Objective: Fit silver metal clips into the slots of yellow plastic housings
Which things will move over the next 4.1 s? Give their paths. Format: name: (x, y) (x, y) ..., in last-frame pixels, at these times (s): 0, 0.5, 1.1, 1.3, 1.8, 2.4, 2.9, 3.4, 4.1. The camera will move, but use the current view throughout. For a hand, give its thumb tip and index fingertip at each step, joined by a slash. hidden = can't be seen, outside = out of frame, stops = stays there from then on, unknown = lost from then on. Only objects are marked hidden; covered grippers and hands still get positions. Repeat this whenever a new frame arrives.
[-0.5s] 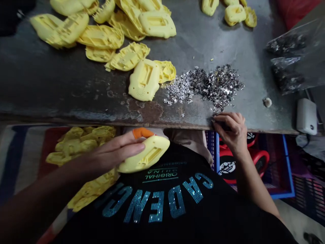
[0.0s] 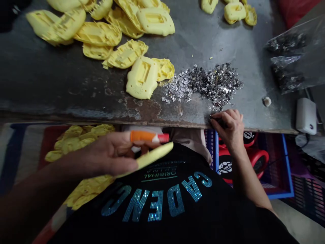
yellow plastic housing: (147, 159) (162, 145) (165, 151) (166, 151) (165, 152) (170, 150) (173, 141) (134, 130) (153, 124)
small silver metal clip: hidden (177, 124) (178, 129) (179, 129) (181, 129) hidden hidden (150, 131) (159, 115)
left hand: (141, 157)/(158, 139) (152, 129)/(179, 125) (160, 125)/(187, 125) (160, 124)/(190, 127) (158, 125)/(189, 126) (164, 137)/(179, 123) (169, 154)/(180, 132) (144, 158)/(140, 110) (131, 112)/(164, 112)
right hand: (212, 118)/(212, 118) (183, 130)/(179, 129) (185, 134)/(174, 134) (187, 133)/(174, 133) (189, 132)/(176, 131) (180, 135)/(177, 126) (183, 133)/(182, 125) (171, 121)/(172, 115) (197, 111)/(195, 112)

